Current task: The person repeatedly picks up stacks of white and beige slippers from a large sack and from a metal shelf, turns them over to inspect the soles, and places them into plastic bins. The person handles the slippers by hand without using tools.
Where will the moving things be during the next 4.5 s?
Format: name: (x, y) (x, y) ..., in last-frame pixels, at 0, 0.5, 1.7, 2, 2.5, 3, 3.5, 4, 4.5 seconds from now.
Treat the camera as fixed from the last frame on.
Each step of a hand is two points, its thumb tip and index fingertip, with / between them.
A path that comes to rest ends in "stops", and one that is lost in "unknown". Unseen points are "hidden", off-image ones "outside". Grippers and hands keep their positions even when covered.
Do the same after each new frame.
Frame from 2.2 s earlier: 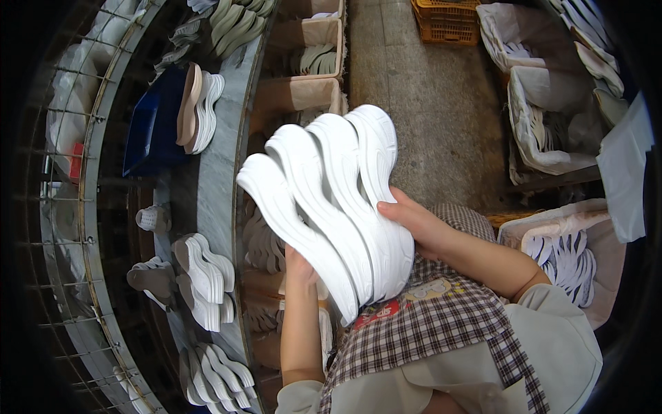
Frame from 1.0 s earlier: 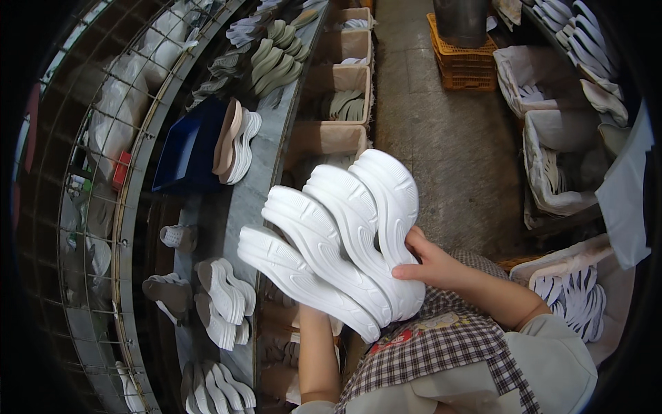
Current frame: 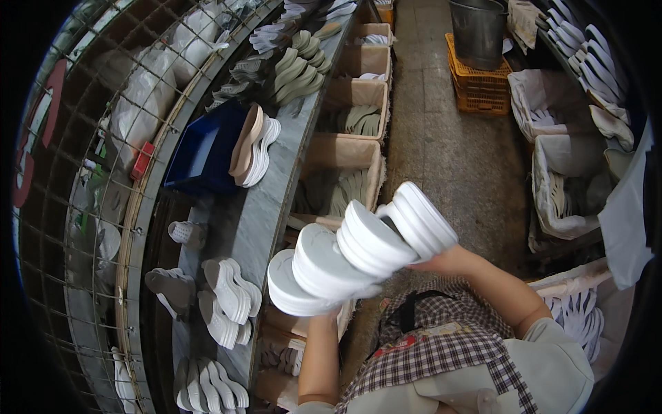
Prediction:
stack of white shoe soles: (357, 254) (364, 266) (357, 261) (354, 255) (365, 251) (358, 269) (355, 278) (364, 286) (353, 282)
left hand: (317, 270)/(322, 255) (331, 244)/(337, 231) (339, 262)/(339, 246) (333, 255)/(332, 240) (334, 244)/(332, 231) (341, 255)/(338, 242) (334, 267)/(330, 255) (340, 278)/(325, 260) (257, 325)/(232, 316)
right hand: (406, 265)/(397, 223) (417, 246)/(400, 239) (426, 243)/(390, 230) (433, 240)/(397, 230) (419, 243)/(388, 225) (413, 264)/(383, 241) (414, 267)/(381, 248) (382, 278)/(372, 260) (359, 271)/(353, 266)

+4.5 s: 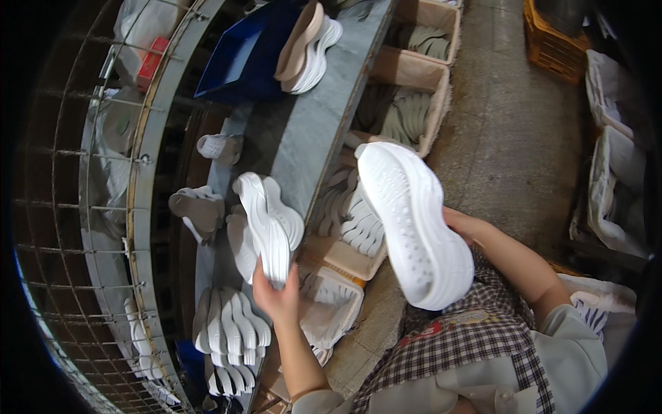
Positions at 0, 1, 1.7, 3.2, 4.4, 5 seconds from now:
stack of white shoe soles: (416, 226) (453, 287) (372, 201) (361, 206) stops
stack of white shoe soles: (199, 211) (199, 211) hidden (202, 217) (201, 204) (296, 219)
single white shoe sole: (265, 228) (456, 281) (393, 215) hidden hidden hidden
left hand: (298, 267)/(268, 254) (399, 299)/(406, 276) (375, 241)/(361, 229) (203, 229)/(211, 231) (191, 211)/(198, 206) (292, 299)/(314, 277)
right hand: (429, 215)/(415, 204) (444, 270)/(439, 284) (464, 271)/(465, 274) (485, 262)/(488, 260) (463, 278)/(469, 276) (375, 201)/(353, 203)

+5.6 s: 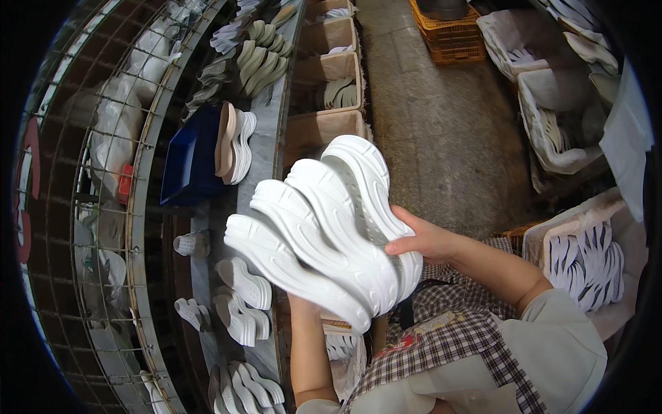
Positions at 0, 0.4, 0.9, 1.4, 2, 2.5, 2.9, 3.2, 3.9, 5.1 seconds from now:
stack of white shoe soles: (331, 236) (340, 251) (371, 274) (374, 277) (343, 254) (340, 252) (333, 252) (335, 250) (344, 252) (358, 271)
left hand: (294, 260)/(299, 240) (303, 261)/(310, 250) (335, 257)/(358, 255) (340, 259)/(360, 257) (314, 267)/(321, 254) (308, 255)/(315, 243) (305, 258)/(314, 246) (304, 262)/(312, 251) (300, 269)/(309, 258) (322, 274)/(332, 265)
right hand: (387, 251)/(372, 214) (384, 252)/(376, 228) (400, 251)/(387, 263) (403, 250)/(389, 265) (396, 245)/(382, 229) (399, 262)/(386, 228) (398, 279)/(384, 237) (397, 289)/(391, 235) (401, 286)/(387, 235) (402, 239)/(374, 233)

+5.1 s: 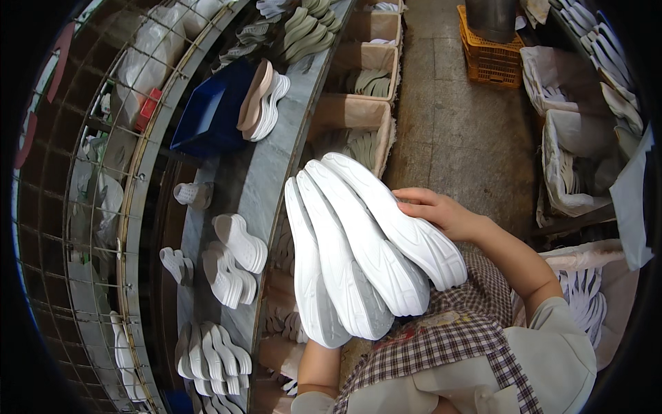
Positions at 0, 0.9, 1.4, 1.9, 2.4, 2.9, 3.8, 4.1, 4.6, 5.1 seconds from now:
stack of white shoe soles: (364, 248) (360, 258) (352, 253) (347, 260) (346, 262) (358, 258) (368, 268) (360, 267) (380, 279) (354, 285)
single white shoe sole: (221, 277) (221, 277) (221, 277) (221, 277) (221, 277) (221, 277) (222, 277) (241, 265) (399, 293) hidden
left hand: (326, 244)/(337, 238) (325, 219)/(338, 216) (318, 267)/(340, 266) (319, 262)/(340, 264) (312, 256)/(333, 258) (298, 256)/(322, 258) (242, 300)/(215, 292) (282, 324)/(253, 321) (335, 272)/(327, 266) (325, 279)/(316, 274)
right hand: (415, 224)/(392, 210) (423, 253)/(410, 228) (426, 227)/(386, 205) (424, 238)/(387, 218) (415, 246)/(388, 224) (425, 240)/(392, 225) (368, 264)/(358, 247) (357, 263)/(352, 242) (378, 270)/(371, 247) (350, 264)/(361, 250)

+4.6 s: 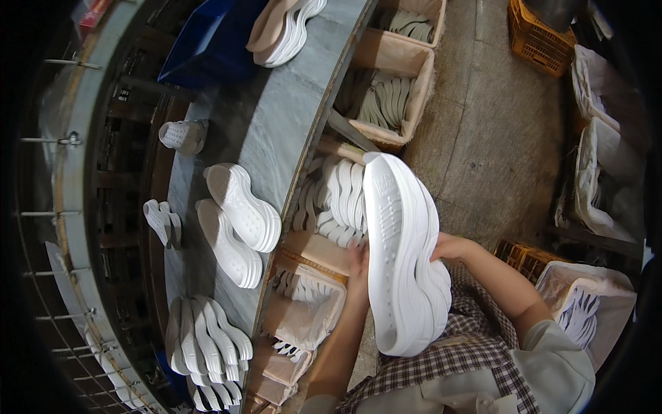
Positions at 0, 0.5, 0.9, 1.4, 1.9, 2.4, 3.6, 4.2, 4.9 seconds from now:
stack of white shoe soles: (405, 257) (369, 248) (288, 212) (300, 211) (303, 213) (303, 213) (309, 234) stops
pair of white shoe soles: (183, 136) (183, 136) (183, 136) (183, 136) (183, 136) (183, 136) (183, 136) (173, 139) (389, 225)
left hand: (365, 253)/(351, 240) (338, 246)/(328, 238) (280, 209)/(259, 205) (289, 207)/(277, 199) (288, 210)/(281, 206) (291, 208)/(290, 206) (236, 246)/(228, 218) (193, 143)/(192, 138) (379, 310)/(361, 254)
right hand: (422, 261)/(407, 223) (380, 241)/(391, 222) (319, 222)/(320, 213) (325, 245)/(331, 227) (316, 234)/(318, 226) (314, 222)/(310, 198) (435, 280)/(439, 271) (435, 309)/(442, 299) (456, 238)/(405, 181)

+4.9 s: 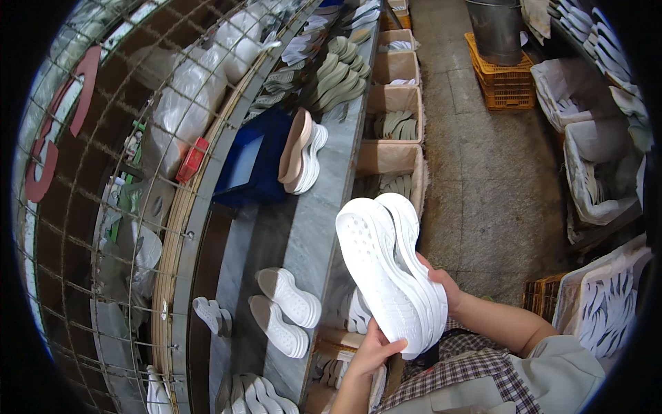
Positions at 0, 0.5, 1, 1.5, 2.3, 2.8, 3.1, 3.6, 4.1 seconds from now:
pair of white shoe soles: (393, 274) (436, 286) (425, 281) (417, 279) (401, 280) (402, 272) (396, 276) (304, 315) (288, 299)
left hand: (401, 334)/(385, 305) (415, 279)/(427, 274) (408, 279)/(405, 264) (405, 283)/(387, 260) (391, 280)/(400, 268) (350, 312)/(371, 291) (355, 303)/(374, 282) (284, 306)/(299, 293) (259, 290)/(272, 288)
right hand: (427, 268)/(400, 251) (456, 258)/(428, 277) (446, 276)/(425, 272) (446, 296)/(425, 269) (442, 298)/(422, 276) (491, 240)/(448, 232) (477, 261)/(437, 247) (426, 312)/(408, 295) (431, 318)/(425, 311)

